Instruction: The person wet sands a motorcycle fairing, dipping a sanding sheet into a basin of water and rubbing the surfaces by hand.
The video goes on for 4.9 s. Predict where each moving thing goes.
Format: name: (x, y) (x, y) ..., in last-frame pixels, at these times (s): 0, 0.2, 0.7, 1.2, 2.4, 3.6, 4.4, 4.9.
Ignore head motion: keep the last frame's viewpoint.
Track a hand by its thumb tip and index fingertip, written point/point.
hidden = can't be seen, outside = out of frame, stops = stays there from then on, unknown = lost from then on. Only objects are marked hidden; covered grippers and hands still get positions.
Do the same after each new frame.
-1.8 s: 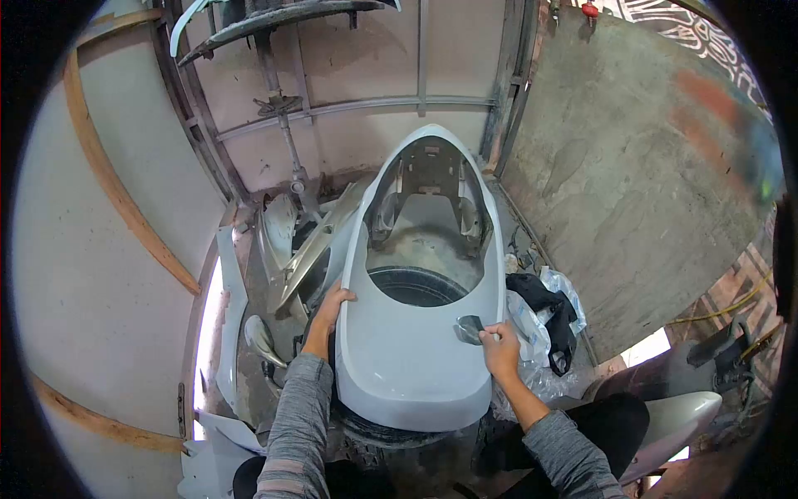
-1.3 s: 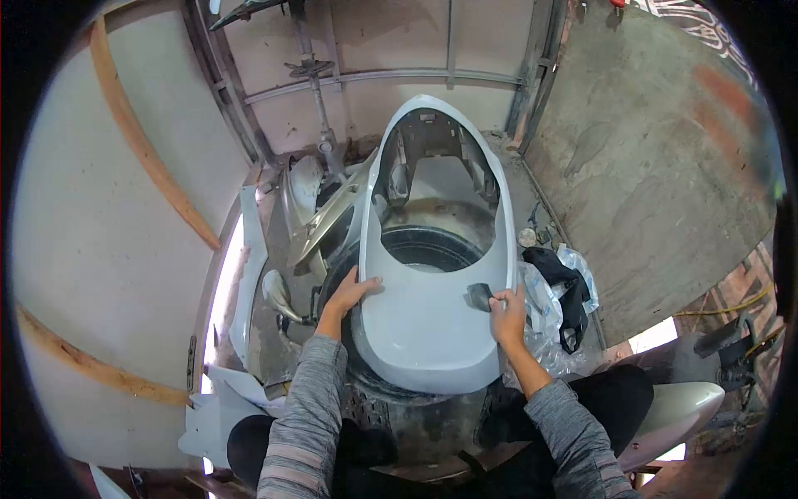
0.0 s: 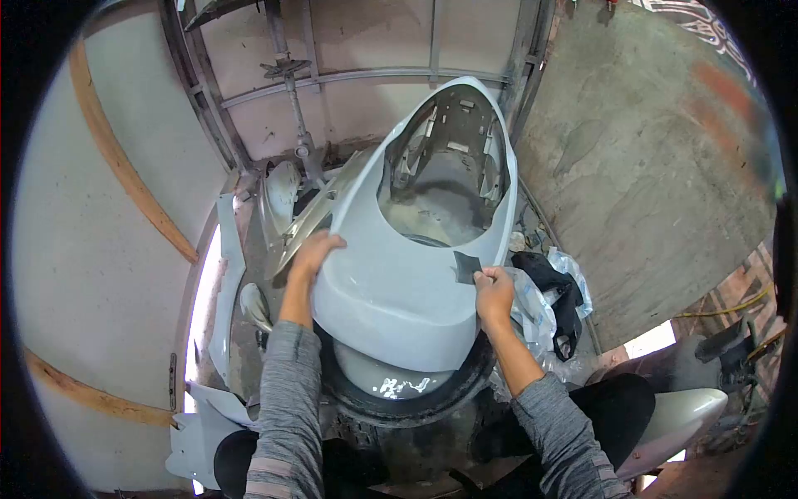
light grey motorcycle fairing: (421, 257) (417, 269) (411, 274) (415, 271) (415, 280) (419, 282) (422, 279) (425, 279)
small dark grey sanding sheet: (469, 268) (460, 283) (386, 360) hidden (413, 331) (448, 342) (473, 311) (489, 294)
left hand: (344, 244)/(345, 240) (344, 263)/(343, 254) (322, 324)/(316, 333) (384, 362)/(383, 355) (371, 333)/(355, 335) (400, 347)/(349, 359) (399, 346)/(347, 361) (427, 383)/(429, 339)
right hand: (477, 275)/(482, 276) (468, 290)/(474, 290) (403, 365)/(395, 354) (413, 373)/(408, 358) (421, 329)/(406, 322) (446, 391)/(447, 336) (484, 349)/(477, 310) (491, 322)/(487, 291)

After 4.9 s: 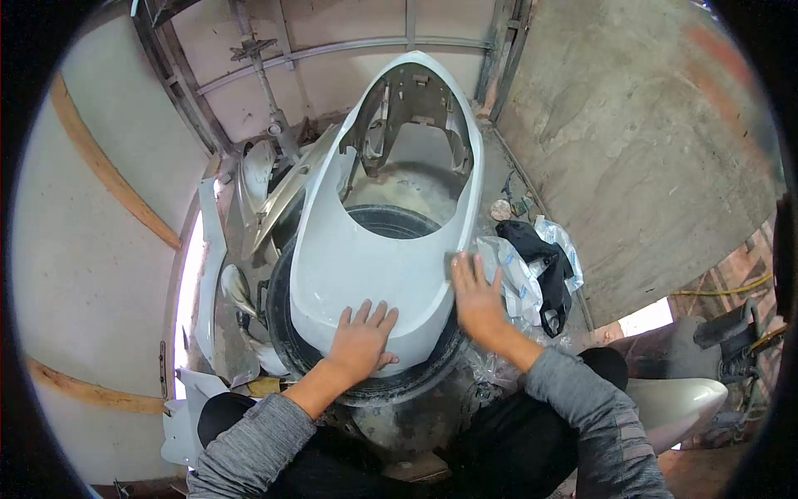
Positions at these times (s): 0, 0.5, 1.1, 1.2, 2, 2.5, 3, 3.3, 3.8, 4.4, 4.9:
small dark grey sanding sheet: (459, 264) (453, 264) (457, 269) (442, 297) (459, 274) (444, 301) (442, 305) (445, 301) (448, 296) (447, 294) (444, 306)
right hand: (462, 294)/(457, 261) (460, 294)/(455, 258) (460, 307)/(455, 269) (452, 322)/(442, 286) (463, 296)/(446, 269) (452, 315)/(440, 290) (445, 320)/(434, 298) (448, 318)/(438, 293) (449, 312)/(439, 289) (450, 312)/(440, 288) (445, 321)/(434, 304)

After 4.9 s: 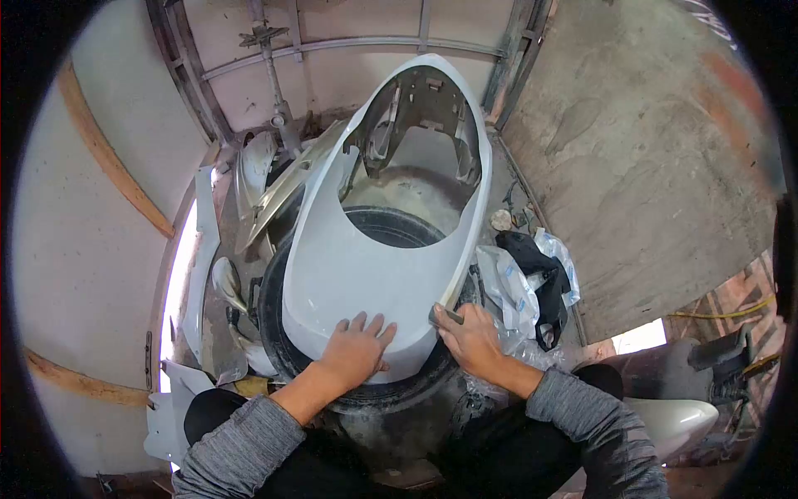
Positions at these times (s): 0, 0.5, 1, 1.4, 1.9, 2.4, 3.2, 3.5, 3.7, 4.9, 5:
small dark grey sanding sheet: (444, 317) (451, 298) (466, 276) (452, 303) (459, 285) (461, 280) (462, 279) (463, 279) (457, 288) (444, 310) (451, 295)
left hand: (383, 367)/(393, 321) (385, 370)/(393, 325) (384, 370)/(394, 327) (382, 370)/(392, 326) (383, 369)/(393, 326) (382, 371)/(392, 329) (400, 363)/(423, 331) stops
right hand: (445, 333)/(434, 315) (451, 311)/(444, 291) (462, 290)/(454, 267) (464, 314)/(448, 290) (466, 310)/(450, 287) (463, 310)/(447, 291) (464, 302)/(458, 274) (460, 299)/(458, 269) (455, 306)/(452, 278) (445, 331)/(440, 306) (450, 314)/(447, 287)

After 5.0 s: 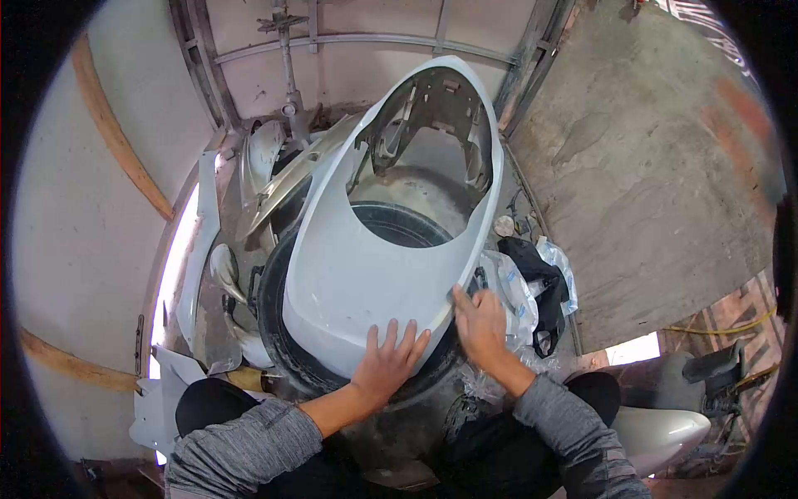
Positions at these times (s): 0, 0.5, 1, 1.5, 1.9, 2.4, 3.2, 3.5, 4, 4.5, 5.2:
small dark grey sanding sheet: (458, 296) (451, 309) (450, 310) (458, 297) (455, 311) (452, 313) (458, 311) (456, 315) (460, 304) (454, 314) (458, 301)
left hand: (406, 360)/(425, 330) (406, 359)/(426, 330) (407, 361)/(427, 330) (405, 363)/(426, 331) (404, 364)/(427, 331) (401, 362)/(426, 329) (402, 363)/(427, 331) (398, 367)/(428, 331) (398, 374)/(431, 326) stops
right hand: (455, 315)/(454, 288) (450, 327)/(445, 302) (452, 332)/(448, 306) (459, 318)/(456, 291) (460, 326)/(450, 300) (454, 330)/(441, 310) (447, 327)/(458, 302) (450, 320)/(462, 300) (449, 312)/(465, 293) (446, 318)/(459, 302) (448, 311)/(461, 295)

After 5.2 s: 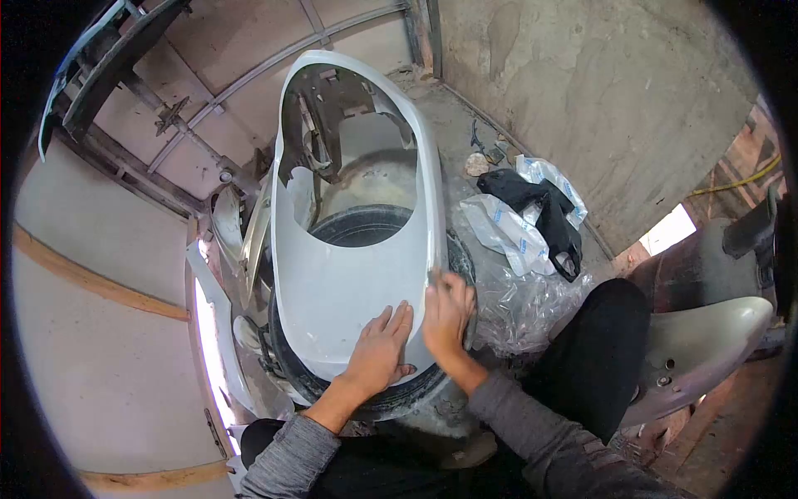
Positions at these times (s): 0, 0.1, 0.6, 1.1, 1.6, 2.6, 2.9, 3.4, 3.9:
small dark grey sanding sheet: (435, 277) (437, 259) (431, 269) (438, 283) (439, 291) (441, 266) (440, 267) (442, 293) (441, 274)
right hand: (428, 292)/(435, 269) (429, 273)/(437, 250) (423, 286)/(430, 260) (439, 298)/(441, 275) (437, 296)/(439, 275) (437, 279)/(439, 257) (440, 282)/(440, 263) (443, 301)/(439, 288) (441, 283)/(437, 263)

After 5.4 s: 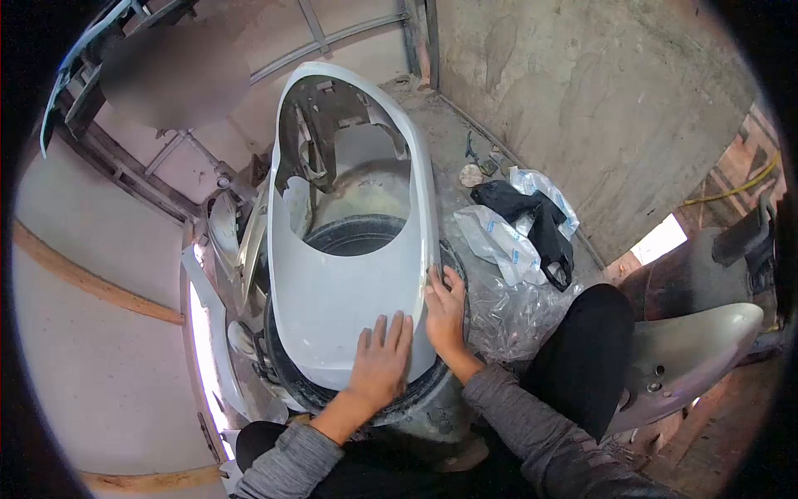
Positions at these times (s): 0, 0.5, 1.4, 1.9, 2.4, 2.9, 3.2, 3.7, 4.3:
light grey motorcycle fairing: (349, 266) (344, 264) (327, 234) (317, 235) stops
small dark grey sanding sheet: (434, 276) (426, 280) (405, 232) (395, 261) (403, 270) (405, 250) (409, 255) (413, 224) (400, 256)
left hand: (400, 375)/(407, 320) (384, 384)/(397, 331) (336, 380)/(364, 322) (334, 379)/(361, 321) (330, 382)/(360, 324) (331, 380)/(363, 321) (334, 386)/(365, 323) stops
right hand: (429, 291)/(433, 269) (422, 304)/(421, 276) (409, 261)/(390, 233) (403, 280)/(384, 255) (408, 296)/(388, 269) (413, 275)/(391, 248) (413, 279)/(393, 248) (413, 250)/(401, 220) (412, 273)/(391, 237)

